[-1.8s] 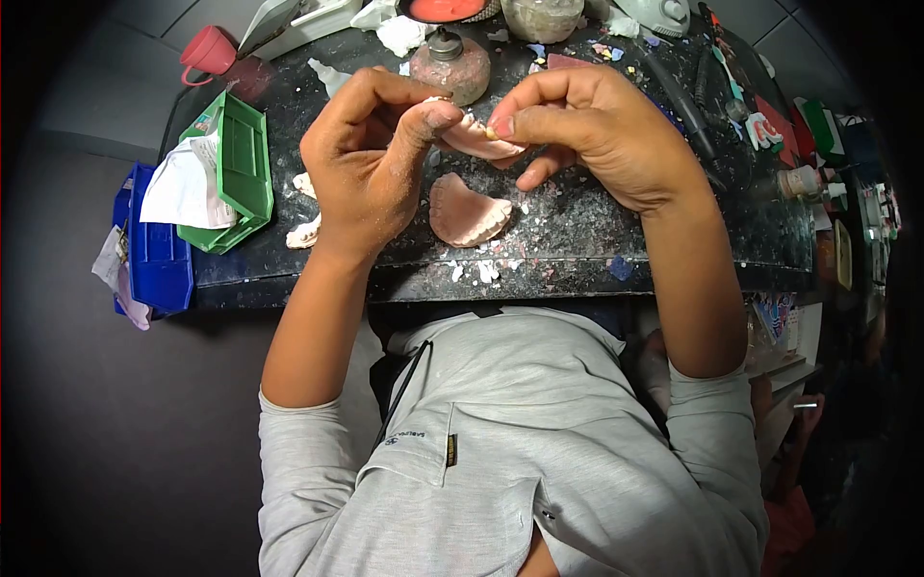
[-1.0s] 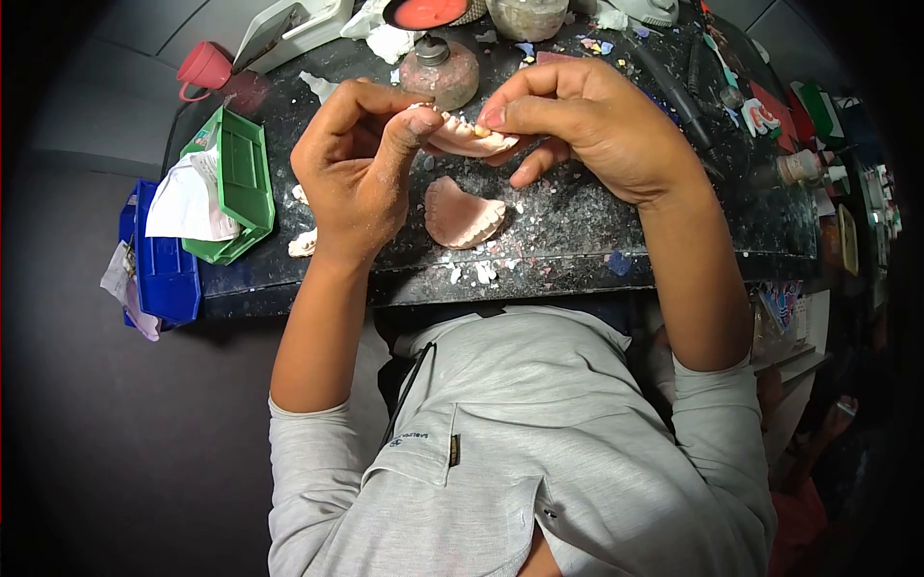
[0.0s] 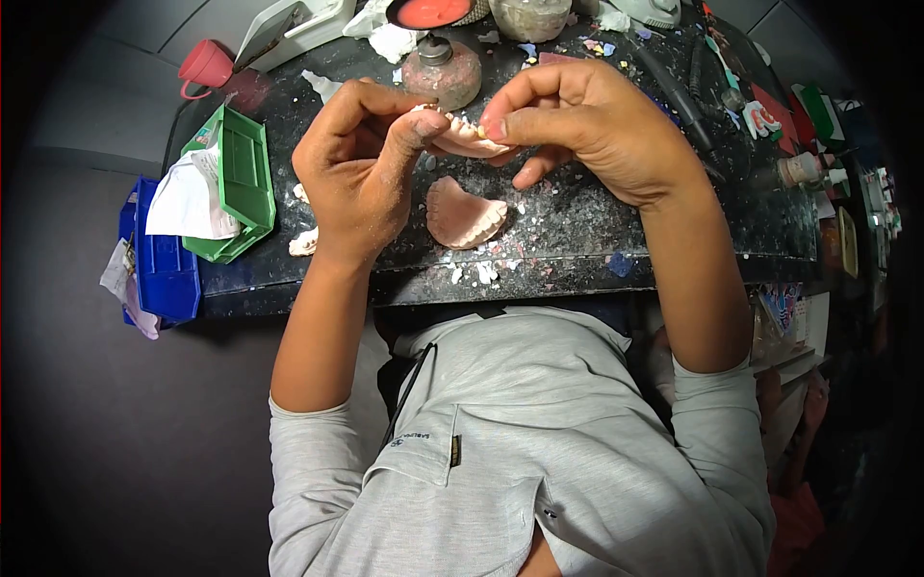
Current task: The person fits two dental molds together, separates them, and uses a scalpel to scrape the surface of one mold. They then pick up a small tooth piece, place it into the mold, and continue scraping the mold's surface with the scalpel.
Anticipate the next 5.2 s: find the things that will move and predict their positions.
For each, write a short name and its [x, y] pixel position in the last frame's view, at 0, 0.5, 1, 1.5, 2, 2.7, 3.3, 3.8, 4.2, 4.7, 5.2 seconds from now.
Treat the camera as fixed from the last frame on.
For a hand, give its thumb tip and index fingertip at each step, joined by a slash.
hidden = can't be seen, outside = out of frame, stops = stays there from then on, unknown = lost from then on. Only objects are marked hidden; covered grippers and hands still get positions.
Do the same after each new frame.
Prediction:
horseshoe-shaped lower dental mold: [462, 138] [461, 140] [464, 129] [467, 114] [510, 74] [531, 54] [508, 50] [496, 56] [492, 69] stops
upper dental mold with solid palate: [463, 215] [463, 215] [463, 215] [463, 215] [470, 221] [457, 62] [433, 66] [449, 69] [451, 73] [454, 75] [447, 70]
left hand: [436, 111]/[423, 113] [439, 111]/[426, 114] [446, 102]/[434, 114] [447, 102]/[442, 83] [480, 269]/[454, 189] [444, 66]/[443, 26] [387, 52]/[434, 25] [421, 62]/[437, 28] [450, 82]/[447, 21] [454, 79]/[451, 25] [455, 88]/[436, 20]
right hand: [494, 123]/[486, 126] [492, 128]/[485, 129] [549, 138]/[555, 125] [485, 116]/[482, 116] [531, 89]/[510, 72] [538, 66]/[507, 33] [525, 58]/[510, 11] [513, 70]/[508, 27] [513, 72]/[504, 46] [510, 74]/[501, 50] [503, 84]/[499, 54]

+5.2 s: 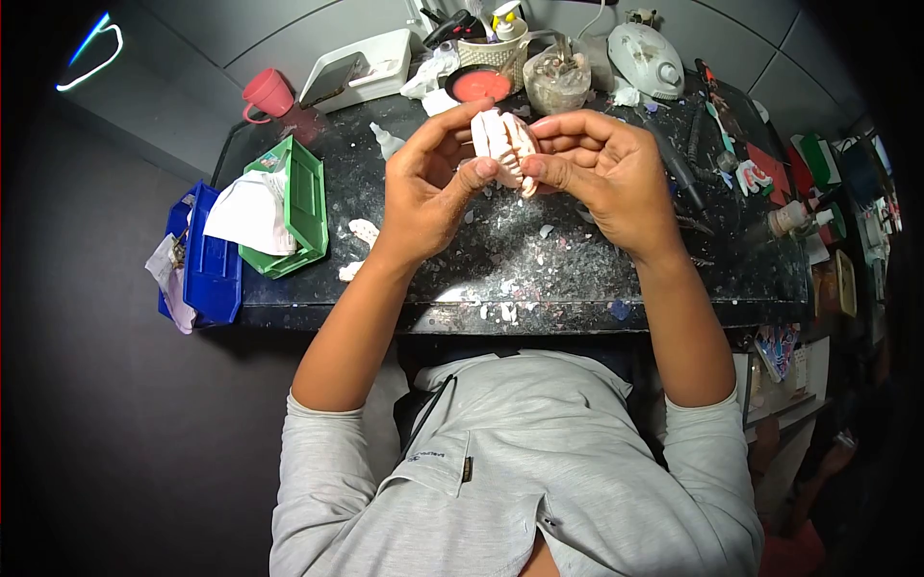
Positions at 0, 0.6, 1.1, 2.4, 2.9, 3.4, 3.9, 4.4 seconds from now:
upper dental mold with solid palate: [494, 146] [496, 147] [491, 150] [489, 149] [487, 150] [474, 149] [463, 145] [483, 161]
left hand: [499, 161]/[487, 104] [503, 166]/[491, 106] [494, 160]/[485, 105] [492, 164]/[484, 103] [493, 166]/[483, 102] [497, 183]/[475, 102] [487, 178]/[463, 96] [461, 149]/[490, 123]
right hand: [533, 160]/[531, 136] [529, 166]/[531, 138] [532, 158]/[526, 139] [528, 166]/[528, 140] [532, 160]/[527, 132] [533, 174]/[530, 128] [544, 173]/[538, 124] [550, 155]/[540, 111]

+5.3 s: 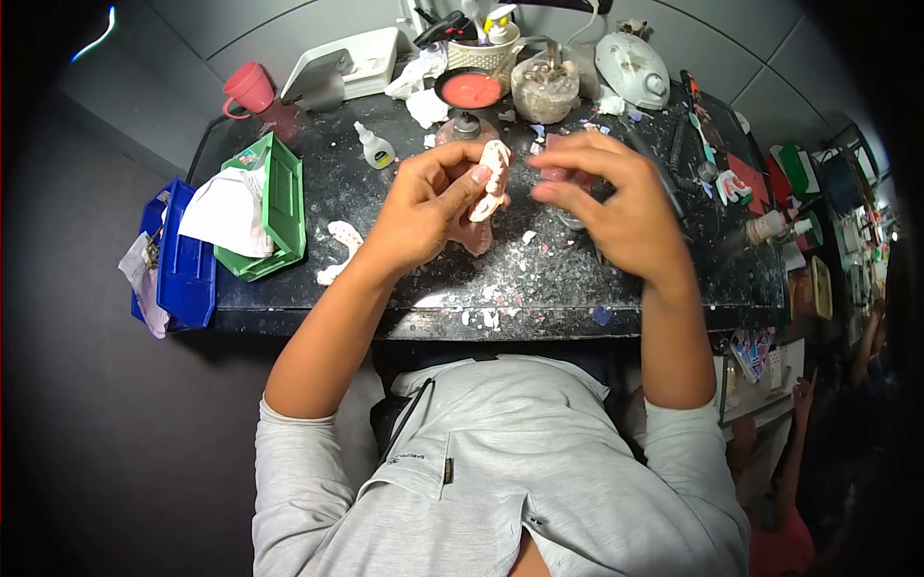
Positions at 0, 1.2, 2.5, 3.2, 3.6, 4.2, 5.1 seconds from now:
metal scalpel: hidden [622, 194] [578, 208] [578, 213] [578, 205] [580, 224] [556, 273]
left hand: [491, 173]/[504, 161] [499, 184]/[515, 181] [517, 209]/[528, 178] [523, 212]/[532, 190] [524, 201]/[532, 189] [509, 195]/[529, 189] [500, 182]/[516, 202]
right hand: [538, 189]/[541, 162] [580, 192]/[578, 176] [562, 189]/[540, 174] [555, 191]/[534, 180] [558, 185]/[536, 173] [551, 205]/[546, 184] [511, 220]/[516, 192]

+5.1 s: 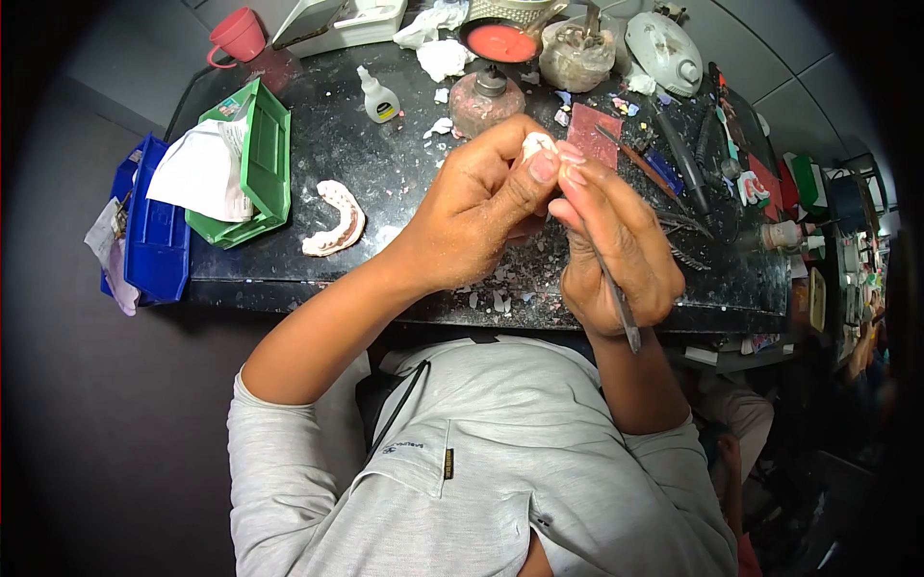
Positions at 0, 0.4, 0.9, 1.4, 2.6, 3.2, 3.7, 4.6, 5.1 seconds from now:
horseshoe-shaped lower dental mold: [539, 149] [540, 148] [544, 154] [546, 161] [541, 159] [541, 155] [530, 155] [511, 166] [505, 158]
metal scalpel: [606, 271] [634, 216] [628, 211] [629, 203] [623, 234] [659, 224] [655, 216] [660, 243] [664, 216]
left hand: [550, 153]/[559, 178] [550, 159]/[570, 166] [570, 175]/[568, 177] [572, 194]/[574, 177] [572, 187]/[570, 171] [546, 184]/[556, 143] [543, 171]/[539, 138] [549, 191]/[547, 168] [538, 168]/[548, 165]
right hand: [555, 199]/[571, 168] [602, 177]/[592, 153] [602, 175]/[585, 157] [606, 170]/[583, 151] [575, 178]/[580, 156] [634, 179]/[619, 150] [624, 177]/[619, 151] [628, 211]/[618, 189] [635, 184]/[627, 162]

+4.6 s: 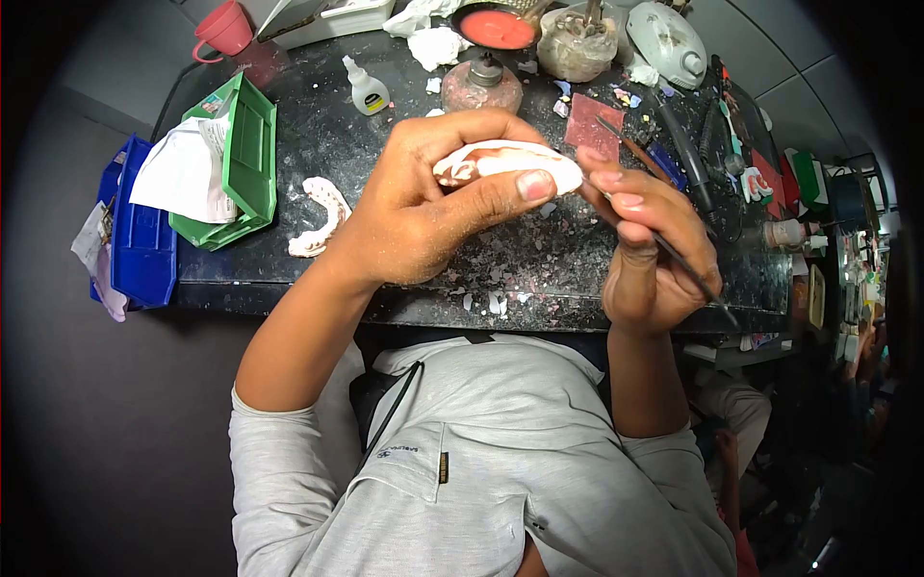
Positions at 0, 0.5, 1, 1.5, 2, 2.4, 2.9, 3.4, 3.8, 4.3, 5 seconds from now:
horseshoe-shaped lower dental mold: [508, 163] [502, 154] [511, 148] [519, 140] [521, 130] [523, 147] [540, 187] [541, 195] [526, 172] [519, 180] [525, 198]
metal scalpel: [670, 251] [674, 220] [668, 235] [669, 233] [668, 242] [673, 237] [657, 203] [650, 206] [656, 196] [677, 223] [645, 288]
left hand: [550, 192]/[547, 165] [538, 165]/[548, 161] [541, 148]/[546, 129] [538, 148]/[574, 134] [522, 125]/[557, 108] [508, 110]/[557, 122] [572, 198]/[588, 180] [571, 206]/[585, 195] [543, 161]/[559, 150] [563, 210]/[580, 159] [561, 234]/[570, 192]
right hand: [636, 215]/[626, 190] [643, 184]/[635, 160] [631, 196]/[629, 160] [633, 194]/[631, 158] [636, 201]/[629, 171] [642, 196]/[631, 164] [632, 184]/[621, 165] [620, 180]/[600, 166] [652, 175]/[627, 158] [654, 193]/[637, 172] [574, 260]/[579, 229]

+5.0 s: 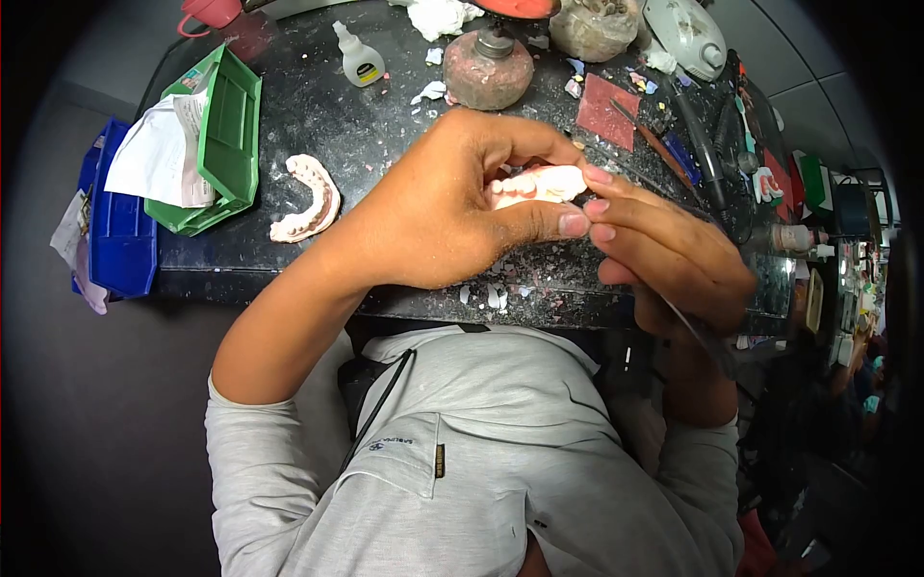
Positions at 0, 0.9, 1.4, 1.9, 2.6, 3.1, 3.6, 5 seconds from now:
horseshoe-shaped lower dental mold: [537, 186] [535, 208] [535, 204] [540, 209] [540, 210] [540, 199] [541, 195] [537, 190]
metal scalpel: [667, 300] [683, 312] [653, 324] [672, 319] [678, 323] [657, 321] [655, 315] [649, 308]
left hand: [577, 230]/[588, 183] [568, 256]/[574, 207] [561, 244]/[573, 202] [565, 250]/[580, 208] [569, 252]/[577, 213] [572, 245]/[582, 202] [574, 236]/[585, 193] [563, 224]/[570, 189]
right hand: [590, 261]/[601, 229] [615, 291]/[606, 246] [590, 278]/[598, 254] [596, 278]/[605, 255] [597, 281]/[610, 258] [598, 280]/[607, 244] [596, 262]/[604, 235] [587, 261]/[594, 231]

